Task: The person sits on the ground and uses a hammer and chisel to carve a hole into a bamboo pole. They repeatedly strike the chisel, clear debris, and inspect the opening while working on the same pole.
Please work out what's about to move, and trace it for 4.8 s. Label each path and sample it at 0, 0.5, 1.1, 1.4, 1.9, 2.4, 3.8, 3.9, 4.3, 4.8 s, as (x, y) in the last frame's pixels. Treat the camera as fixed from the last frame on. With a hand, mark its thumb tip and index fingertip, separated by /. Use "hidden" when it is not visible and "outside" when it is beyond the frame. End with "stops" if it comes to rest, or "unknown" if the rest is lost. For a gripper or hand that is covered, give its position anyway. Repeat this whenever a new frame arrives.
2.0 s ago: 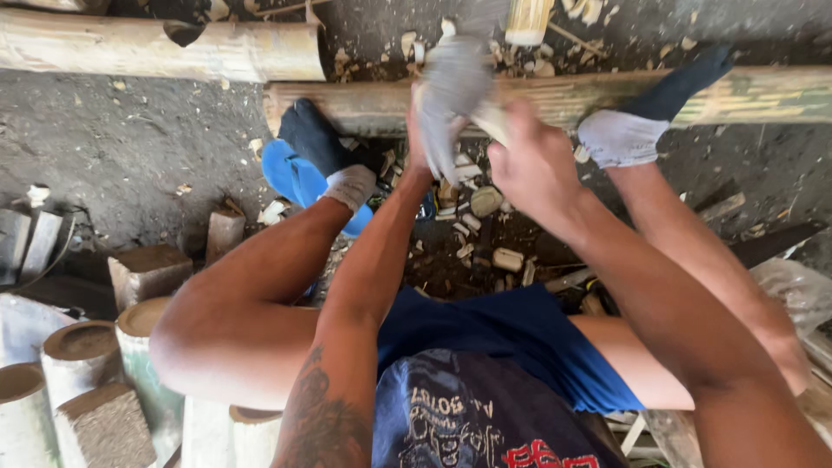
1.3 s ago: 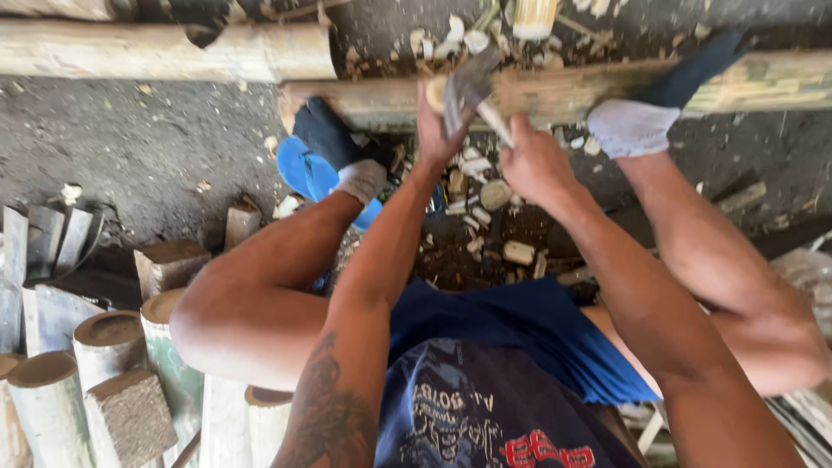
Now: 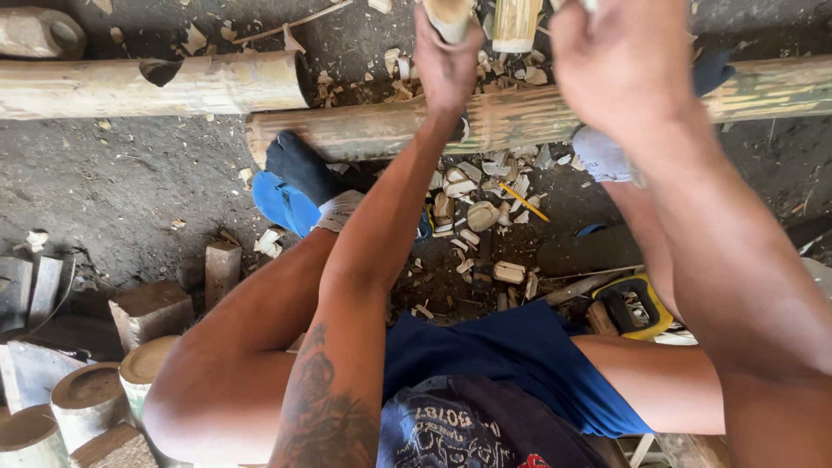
claw hammer with wooden handle: (588, 5) (640, 118) (545, 58) (574, 69) (484, 91) (498, 107) (565, 91) (555, 86) (570, 55) (632, 32)
chisel with wooden handle: (450, 23) (466, 52) (433, 60) (432, 71) (454, 96) (474, 113) (465, 90) (468, 95) stops
left hand: (475, 30)/(449, 5) (489, 58)/(466, 36) (459, 68)/(439, 52) (462, 62)/(450, 54) (483, 89)/(481, 87) (494, 101)/(484, 69) (495, 98)/(483, 81) (501, 109)/(489, 84) (497, 108)/(493, 77) (494, 112)/(481, 82)
right hand: (574, 24)/(570, 10) (547, 3)/(555, 22) (558, 120)/(560, 110) (586, 134)/(585, 124) (538, 126)/(547, 102) (538, 143)/(545, 119) (571, 159)/(581, 142) (555, 156)/(571, 137) (571, 131)/(581, 109) (605, 99)/(607, 74)

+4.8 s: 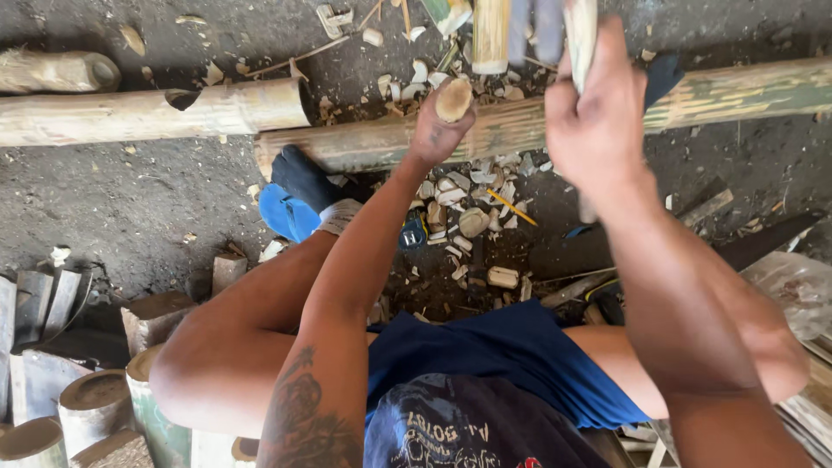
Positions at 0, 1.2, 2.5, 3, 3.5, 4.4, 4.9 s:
claw hammer with wooden handle: (577, 26) (494, 114) (486, 105) (488, 127) (496, 111) (414, 52) (468, 50)
chisel with wooden handle: (452, 101) (452, 108) (454, 110) (422, 108) (388, 106) (412, 97) (436, 138)
left hand: (473, 114)/(461, 87) (484, 118)/(484, 96) (477, 118)/(476, 97) (482, 138)/(485, 119) (418, 97)/(409, 92) (441, 114)/(432, 103) (462, 135)/(451, 122)
right hand: (561, 89)/(559, 66) (519, 160)/(531, 140) (515, 152)/(527, 127) (509, 169)/(526, 141) (511, 161)/(523, 142) (480, 111)/(479, 85) (513, 118)/(521, 95)

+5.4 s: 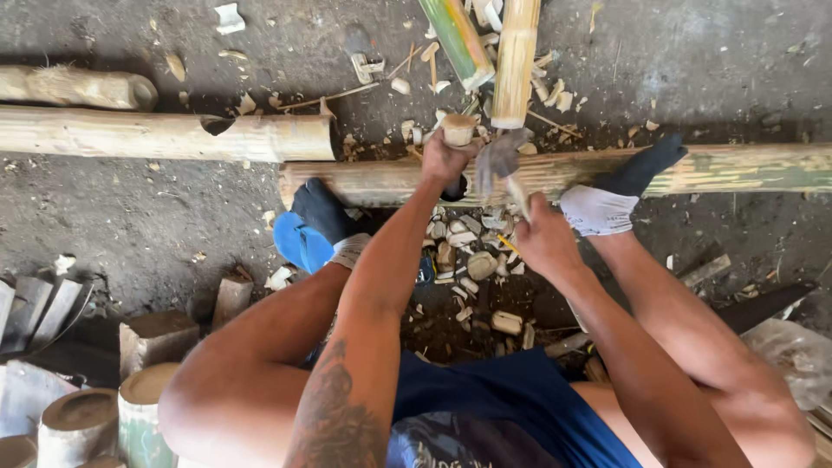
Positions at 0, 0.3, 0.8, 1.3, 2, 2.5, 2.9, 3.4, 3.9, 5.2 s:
claw hammer with wooden handle: (511, 182) (544, 164) (501, 132) (476, 146) (502, 114) (505, 157) (524, 178) (522, 121) (477, 121) (491, 188)
chisel with wooden handle: (456, 135) (447, 138) (442, 145) (448, 151) (461, 186) (472, 236) (431, 120) (432, 133) (434, 155) (441, 202)
left hand: (475, 140)/(471, 122) (476, 142)/(465, 122) (472, 143)/(460, 125) (475, 151)/(464, 138) (483, 186)/(473, 171) (474, 240)/(489, 228) (444, 121)/(429, 105) (460, 133)/(442, 119) (459, 152)/(445, 137) (449, 179)/(451, 170)
right hand: (524, 221)/(532, 205) (549, 209)/(552, 199) (529, 179)/(533, 157) (510, 169)/(508, 144) (537, 177)/(541, 154) (525, 205)/(532, 187) (529, 207)/(538, 189) (527, 161)/(534, 144) (512, 167)/(517, 143) (510, 216)/(518, 195)

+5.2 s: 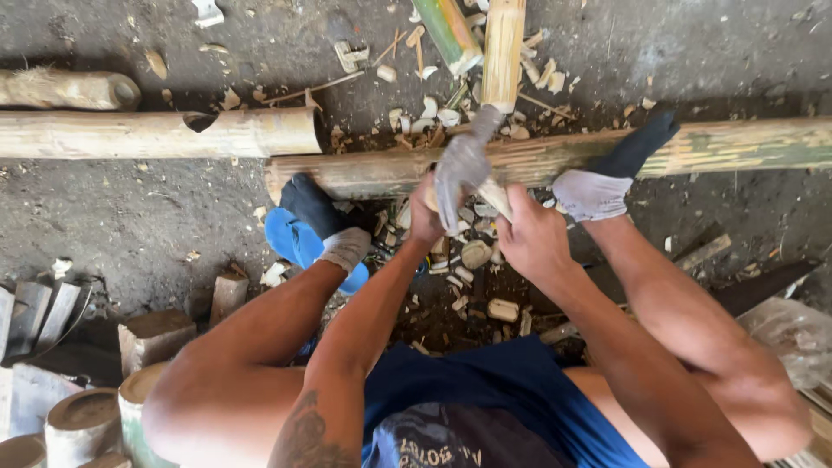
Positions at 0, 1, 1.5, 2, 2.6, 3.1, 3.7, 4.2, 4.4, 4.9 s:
claw hammer with wooden handle: (481, 185) (512, 237) (510, 267) (493, 268) (486, 263) (457, 253) (481, 258) (492, 282) (483, 287) (470, 271)
chisel with wooden handle: (433, 198) (398, 132) (453, 220) (446, 217) (452, 218) (441, 195) (426, 151) (451, 220) (456, 222) (458, 203)
left hand: (440, 174)/(443, 164) (417, 122)/(384, 112) (455, 235)/(480, 236) (442, 247)/(473, 224) (455, 239)/(474, 214) (446, 231)/(461, 203) (439, 178)/(438, 135) (448, 229)/(471, 227) (446, 238)/(471, 237) (447, 243)/(475, 227)
right hand: (501, 212)/(508, 191) (519, 250)/(521, 233) (512, 277)/(520, 267) (491, 284)/(505, 269) (485, 273)/(497, 260) (465, 267)/(478, 262) (485, 274)/(501, 264) (495, 293)/(513, 285) (488, 299)/(509, 288) (473, 294)/(506, 283)

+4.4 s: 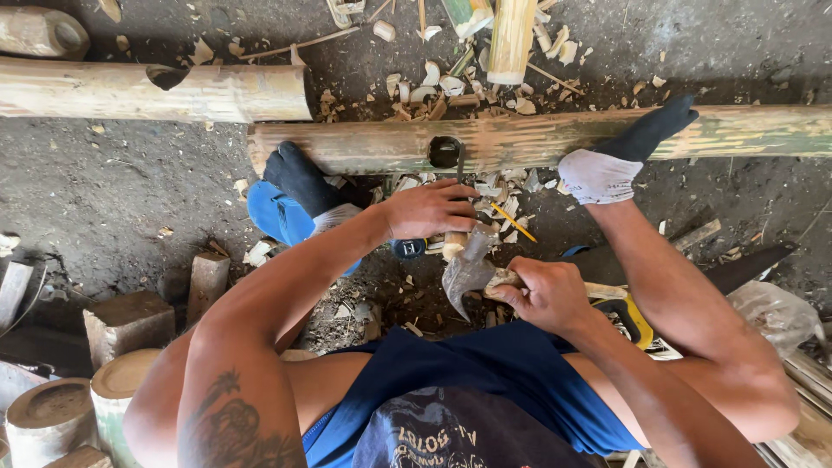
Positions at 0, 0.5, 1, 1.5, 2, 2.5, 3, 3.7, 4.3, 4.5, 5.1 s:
claw hammer with wooden handle: (489, 278) (478, 265) (500, 361) (486, 222) (490, 278) (490, 246) (508, 227) (531, 236) (506, 255) (502, 262) (468, 265)
chisel with wooden handle: (458, 208) (461, 189) (466, 216) (461, 180) (467, 202) (463, 194) (466, 193) (463, 216) (443, 205) stops
left hand: (446, 224)/(473, 224) (448, 229)/(479, 214) (455, 226)/(486, 206) (459, 199)/(482, 193) (461, 221)/(486, 203) (451, 214)/(483, 193) (460, 198)/(481, 177) (453, 231)/(477, 208) (457, 224)/(468, 210) (456, 222)/(465, 205) (443, 223)/(456, 202)
right hand: (494, 292)/(516, 279) (483, 289)/(516, 276) (481, 306)/(505, 291) (496, 249)/(518, 246) (495, 292)/(522, 286) (493, 270)/(517, 263) (507, 246)/(526, 245) (527, 254)/(541, 259) (505, 271)/(525, 268) (503, 278)/(522, 274) (463, 276)/(496, 260)

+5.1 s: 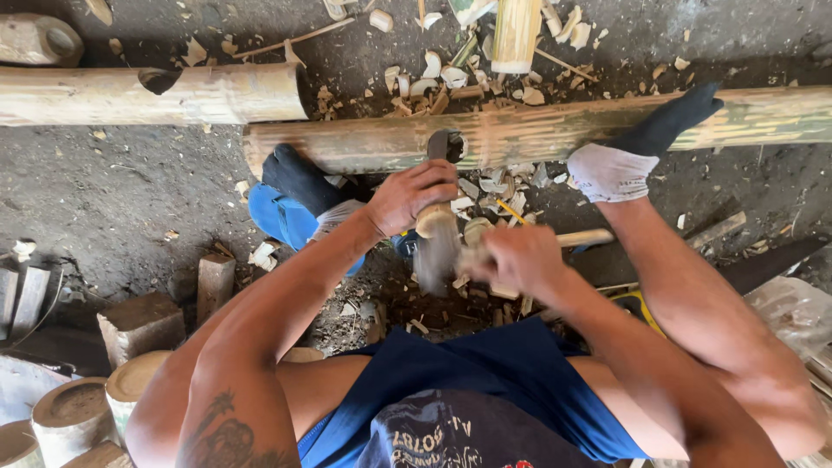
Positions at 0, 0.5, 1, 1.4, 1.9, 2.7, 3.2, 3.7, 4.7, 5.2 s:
claw hammer with wooden handle: (465, 256) (446, 237) (469, 203) (581, 233) (543, 248) (519, 234) (484, 272) (489, 251) (474, 209) (516, 214)
chisel with wooden handle: (437, 192) (437, 188) (432, 161) (496, 192) (495, 183) (483, 179) (456, 184) (439, 193) (447, 162) (448, 194)
left hand: (442, 213)/(454, 191) (443, 203)/(453, 179) (462, 198)/(463, 168) (505, 208)/(533, 193) (494, 201)/(527, 193) (481, 204)/(517, 190) (449, 199)/(477, 176) (434, 205)/(457, 201) (445, 177)/(465, 146) (443, 207)/(469, 195)
right hand: (460, 268)/(494, 251) (441, 258)/(483, 242) (477, 210)/(492, 205) (571, 249)/(569, 241) (538, 266)/(553, 269) (522, 251)/(535, 244) (487, 235)/(503, 224) (489, 266)/(508, 252) (474, 217)/(485, 213) (514, 235)/(531, 237)

